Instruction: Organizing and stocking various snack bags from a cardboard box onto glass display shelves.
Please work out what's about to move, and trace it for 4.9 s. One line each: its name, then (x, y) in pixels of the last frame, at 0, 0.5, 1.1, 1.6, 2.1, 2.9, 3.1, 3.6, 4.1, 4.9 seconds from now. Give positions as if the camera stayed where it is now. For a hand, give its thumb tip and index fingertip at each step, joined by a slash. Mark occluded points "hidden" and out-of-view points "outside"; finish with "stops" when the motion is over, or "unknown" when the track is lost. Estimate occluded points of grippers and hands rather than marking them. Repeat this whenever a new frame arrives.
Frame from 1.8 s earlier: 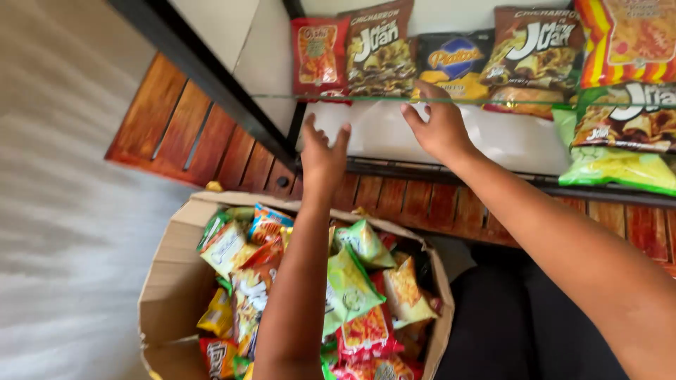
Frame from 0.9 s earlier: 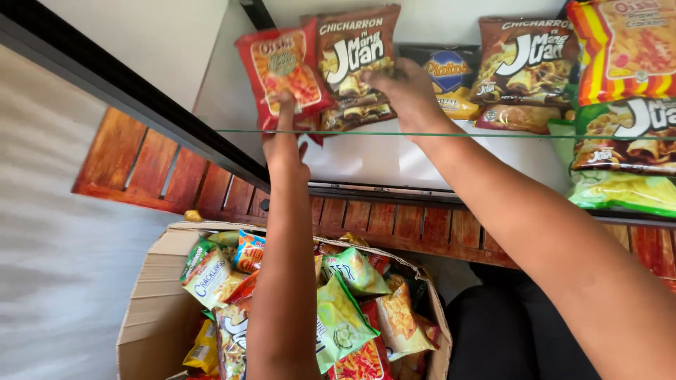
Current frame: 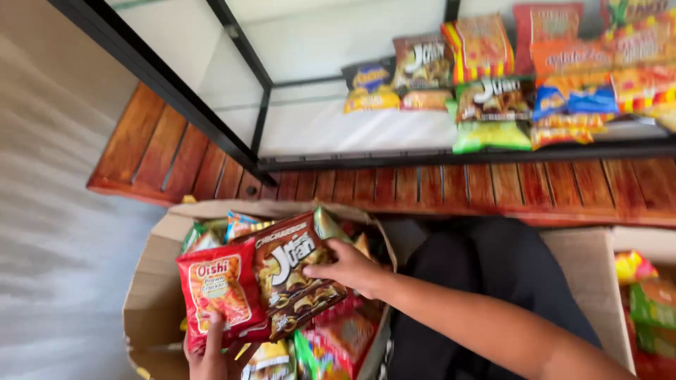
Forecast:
red Oishi snack bag: (221, 292) (238, 319) hidden hidden hidden hidden hidden (147, 318) stops
brown Mang Juan chicharron bags: (296, 269) (312, 295) (402, 233) stops
green Mang Juan and lime-green snack bags: (493, 114) (493, 114) (493, 114) (518, 74) (527, 70) (520, 108) (487, 131) (289, 218) (206, 263) (169, 249)
orange and blue Potato Fries bag bunch: (574, 81) (574, 81) (574, 81) (601, 29) (604, 33) (595, 79) (558, 105) (338, 174) (259, 214) (204, 203)
left hand: (220, 309)/(218, 300) (226, 317)/(162, 349) (529, 74)/(476, 52) (541, 48)/(507, 44) (538, 51)/(504, 58) (520, 94)/(505, 93) (487, 120)/(482, 113) (284, 222)/(276, 209) (211, 268)/(184, 281) (156, 251)/(143, 276)
right hand: (306, 268)/(311, 249) (327, 253)/(340, 223) outside (664, 41)/(670, 50) (656, 49)/(634, 64) (649, 96)/(631, 96) (607, 126)/(588, 124) (370, 191)/(359, 185) (262, 235)/(267, 222) (199, 224)/(220, 215)

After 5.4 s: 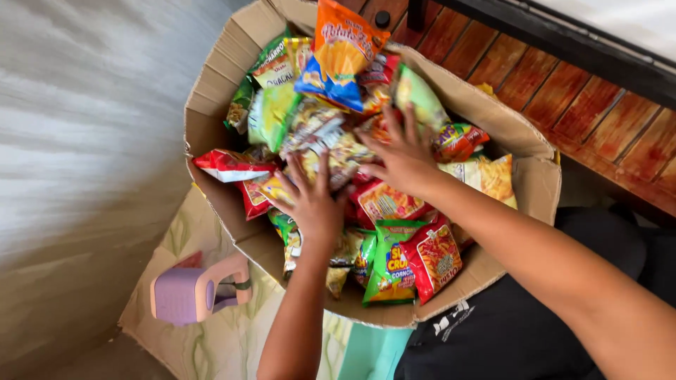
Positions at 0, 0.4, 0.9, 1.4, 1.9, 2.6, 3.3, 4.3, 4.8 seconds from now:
brown Mang Juan chicharron bags: (322, 142) (301, 169) (314, 139) stops
red Oishi snack bag: hidden hidden hidden outside outside (620, 198) (451, 159) (472, 157) (472, 157)
left hand: (356, 190)/(326, 152) (342, 206)/(301, 173) outside outside outside (629, 203)/(552, 155) (448, 204)/(417, 163) outside outside
right hand: (362, 173)/(360, 131) (393, 187)/(380, 153) outside outside outside (648, 208)/outside (459, 212)/(473, 162) unknown

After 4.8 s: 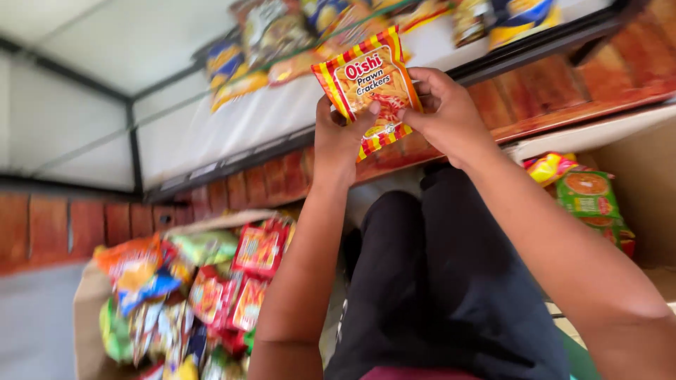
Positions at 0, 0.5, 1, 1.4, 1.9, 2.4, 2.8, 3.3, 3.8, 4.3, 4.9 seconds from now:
striped Oishi Prawn Crackers bag: (371, 91) (212, 291) (220, 316) (243, 298) stops
striped Oishi Prawn Crackers bag: (354, 26) (354, 26) (354, 26) (354, 26) (368, 22) (361, 45) (258, 190) (247, 256) (245, 238) stops
brown Mang Juan chicharron bag: (272, 28) (272, 28) (272, 28) (272, 28) (272, 28) (272, 28) hidden hidden hidden outside (275, 60)
left hand: (374, 108)/(346, 90) (198, 305)/(161, 313) (228, 327)/(190, 339) (239, 260)/(202, 261) (365, 33)/(332, 31) (343, 50)/(310, 41) (237, 199)/(216, 196) (253, 277)/(214, 282) (239, 239)/(202, 242) outside (278, 63)/(218, 52)
right hand: (398, 115)/(400, 75) (233, 293)/(220, 267) (250, 344)/(215, 316) (250, 229)/(245, 208) (392, 17)/outside (377, 53)/(378, 10) (271, 195)/(254, 166) (264, 288)/(240, 252) (245, 235)/(221, 204) outside (295, 57)/(301, 33)

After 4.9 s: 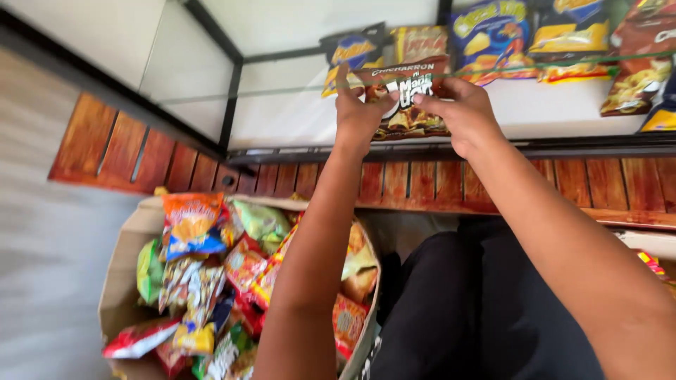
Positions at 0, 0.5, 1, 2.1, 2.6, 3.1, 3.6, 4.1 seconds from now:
brown Mang Juan chicharron bag: (405, 100) (261, 274) (289, 282) (289, 282) (289, 282) (281, 284) (288, 292) (294, 298)
black and yellow Piattos bag: (354, 55) hidden hidden (336, 98) (299, 229) (335, 264) (360, 270) (360, 270)
gold Patata snack bag: (419, 44) (419, 44) (419, 44) (419, 44) hidden hidden hidden (442, 36)
left hand: (397, 98)/(345, 67) (270, 255)/(237, 241) (270, 237)/(236, 224) (322, 115)/(295, 94) (290, 250)/(251, 227) (328, 287)/(301, 267) (319, 248)/(270, 227) (423, 61)/(394, 42)
right hand: (419, 99)/(430, 78) (290, 268)/(288, 229) (306, 243)/(296, 216) (361, 114)/(351, 87) (317, 243)/(309, 221) (332, 286)/(342, 278) (345, 235)/(347, 218) (462, 63)/(466, 38)

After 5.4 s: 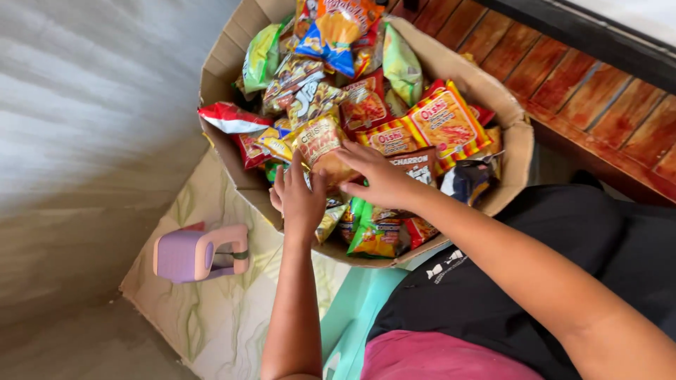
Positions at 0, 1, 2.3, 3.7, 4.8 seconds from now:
gold Patata snack bag: (322, 148) (339, 138) stops
blue Cheese Ring bag: outside outside outside (394, 91) (394, 91)
left hand: (329, 173)/(301, 149) (432, 116)/(413, 83) outside outside outside
right hand: (344, 187)/(338, 148) (482, 97)/(488, 59) outside outside outside

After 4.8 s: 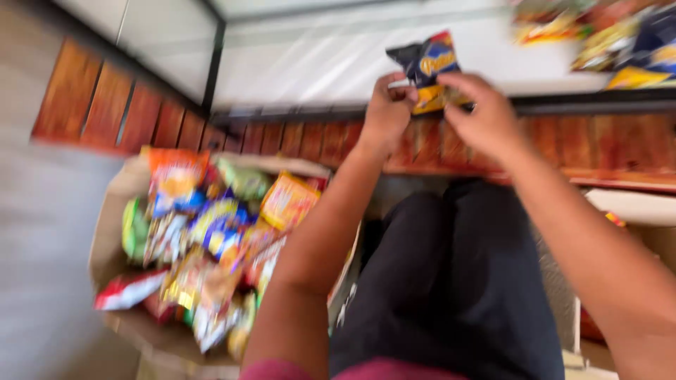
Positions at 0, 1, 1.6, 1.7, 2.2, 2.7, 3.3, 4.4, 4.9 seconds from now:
black and yellow Piattos bag: (430, 72) (225, 217) (245, 205) stops
navy Piattos bag with red corner: (649, 53) (649, 53) (649, 53) (649, 53) outside (520, 88) (193, 237) (226, 254) hidden
large brown Mang Juan chicharron bag: (606, 37) (606, 37) (606, 37) (606, 37) (606, 37) (606, 37) (606, 37) (606, 37) outside
left hand: (414, 98)/(401, 81) (228, 249)/(199, 237) (344, 155)/(330, 132) (434, 133)/(421, 104) outside/(659, 38) (492, 97)/(479, 92) (230, 244)/(192, 246) (345, 170)/(311, 146) outside/(635, 23)
right hand: (445, 108)/(440, 77) (227, 262)/(215, 230) (367, 130)/(378, 92) (487, 88)/(520, 51) outside (509, 108)/(527, 67) (239, 245)/(241, 213) (419, 130)/(426, 106) outside

